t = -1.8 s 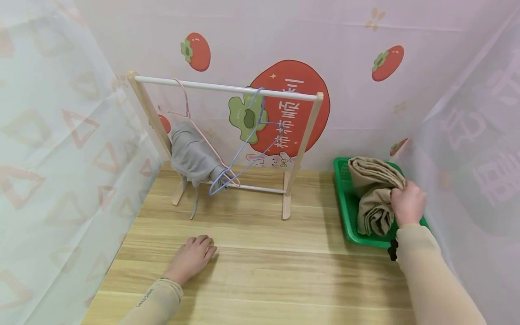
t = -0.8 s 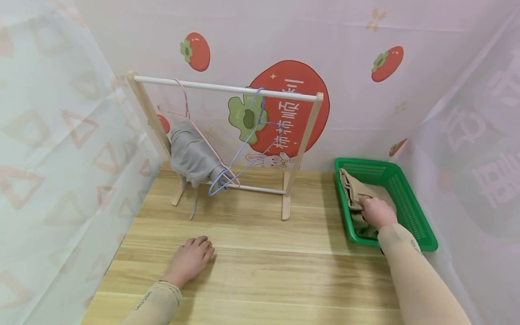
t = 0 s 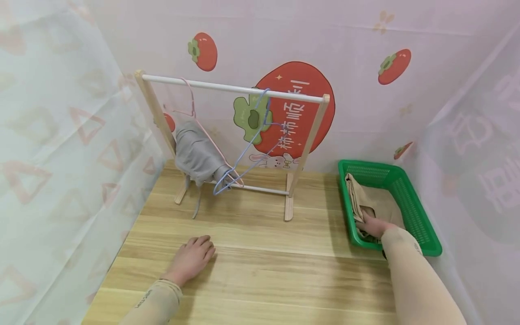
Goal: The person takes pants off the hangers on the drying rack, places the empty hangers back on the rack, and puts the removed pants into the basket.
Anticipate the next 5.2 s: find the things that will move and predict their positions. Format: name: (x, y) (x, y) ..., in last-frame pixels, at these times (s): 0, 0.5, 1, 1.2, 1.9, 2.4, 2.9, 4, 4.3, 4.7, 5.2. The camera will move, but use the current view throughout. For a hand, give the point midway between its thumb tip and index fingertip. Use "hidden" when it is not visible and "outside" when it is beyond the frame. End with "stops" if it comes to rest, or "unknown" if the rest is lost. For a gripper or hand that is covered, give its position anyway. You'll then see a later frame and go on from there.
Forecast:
khaki pants: (372, 204) (375, 206) (370, 207) (392, 207) stops
gray pants: (199, 155) (199, 155) (199, 155) (199, 155) (199, 155) (199, 155) (199, 155) (199, 165) (197, 167) (196, 174) (193, 178)
pink hanger: (203, 133) (203, 133) (203, 133) (203, 133) (203, 133) (203, 133) (204, 131) (193, 139) (188, 141) (185, 136) (186, 134)
left hand: (209, 249) (208, 249) (204, 239) (201, 226) (194, 172) (202, 146) (213, 148) (195, 170) (186, 175) (173, 174) (158, 173)

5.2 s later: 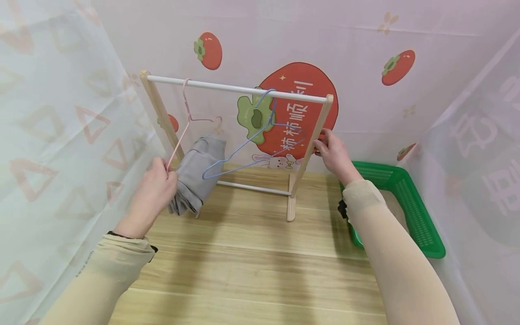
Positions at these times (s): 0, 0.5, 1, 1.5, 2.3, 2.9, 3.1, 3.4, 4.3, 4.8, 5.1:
gray pants: (197, 176) (193, 175) (192, 174) (195, 175) (200, 174) (189, 184) (185, 190) (183, 198) (187, 213) (192, 215) (197, 209)
pink hanger: (190, 133) (190, 133) (191, 131) (193, 130) (194, 127) (185, 138) (183, 145) (183, 153) (187, 171) (189, 174) (192, 169)
left hand: (162, 171) (159, 167) (151, 166) (146, 166) (141, 169) (127, 180) (123, 186) (122, 194) (125, 207) (131, 211) (136, 207)
right hand: (310, 135) (311, 135) (310, 133) (311, 134) (310, 133) (310, 134) (310, 134) (310, 134) (318, 143) (300, 161) (281, 176)

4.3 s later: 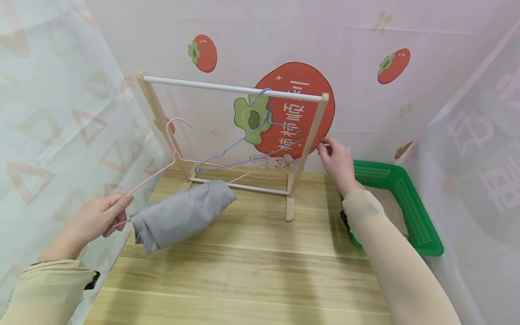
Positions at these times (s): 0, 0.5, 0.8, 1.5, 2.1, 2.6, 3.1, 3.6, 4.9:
gray pants: (183, 215) (188, 217) (193, 211) (203, 200) (211, 196) (221, 194) (221, 195) (222, 195) (219, 200)
pink hanger: (184, 172) (186, 175) (189, 170) (193, 160) (202, 158) (207, 158) stops
left hand: (122, 209) (128, 213) (133, 209) (145, 199) (156, 197) (163, 197) stops
right hand: (315, 143) (297, 161) (279, 176) (245, 197) (214, 215) (196, 222) (194, 216) (194, 216) (206, 209)

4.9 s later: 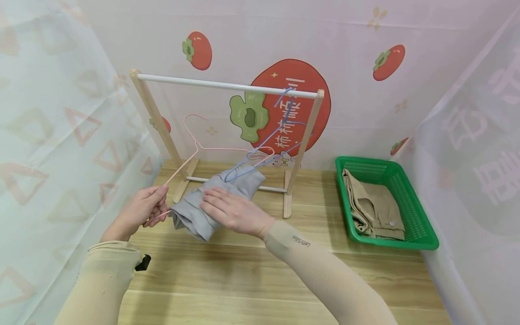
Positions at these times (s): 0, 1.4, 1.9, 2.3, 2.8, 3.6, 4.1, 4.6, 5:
gray pants: (216, 199) (208, 202) (208, 202) (210, 204) (213, 216) (226, 238) (239, 241) (262, 239) (271, 230)
pink hanger: (205, 161) (204, 161) (204, 162) (204, 164) (202, 168) (194, 165) (192, 156) (195, 138) (197, 129)
left hand: (159, 198) (157, 198) (157, 199) (157, 201) (156, 204) (150, 202) (146, 196) (147, 180) (149, 170)
right hand: (203, 208) (213, 207) (214, 206) (215, 206) (218, 206) (225, 210) (239, 213) (261, 214) (273, 211)

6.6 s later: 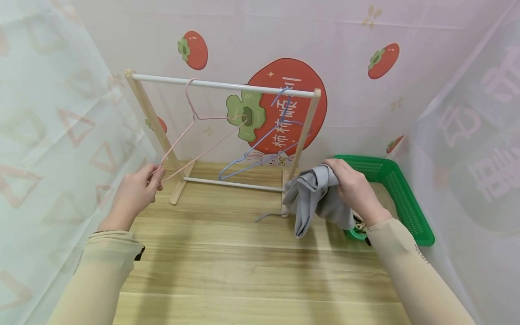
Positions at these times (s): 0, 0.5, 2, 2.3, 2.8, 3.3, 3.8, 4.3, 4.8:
gray pants: (318, 198) (328, 185) (365, 159) (371, 156) (387, 145) (403, 140) (410, 143) (410, 150) (401, 158)
left hand: (158, 175) (157, 186) (224, 246) (234, 256) unknown
right hand: (328, 168) (341, 155) (386, 126) (394, 123) (415, 112) (438, 107) (452, 114) (451, 123) (437, 132)

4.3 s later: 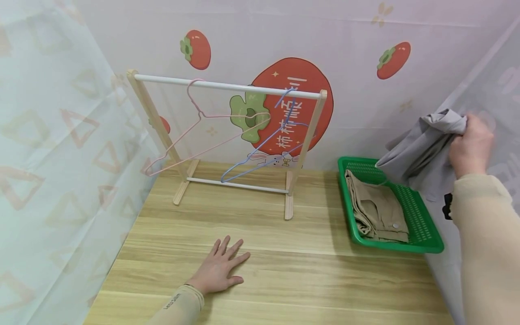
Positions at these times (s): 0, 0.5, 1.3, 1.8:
gray pants: (420, 153) (410, 161) (387, 185) (382, 197)
right hand: (465, 126) (450, 135) (404, 168) (376, 188)

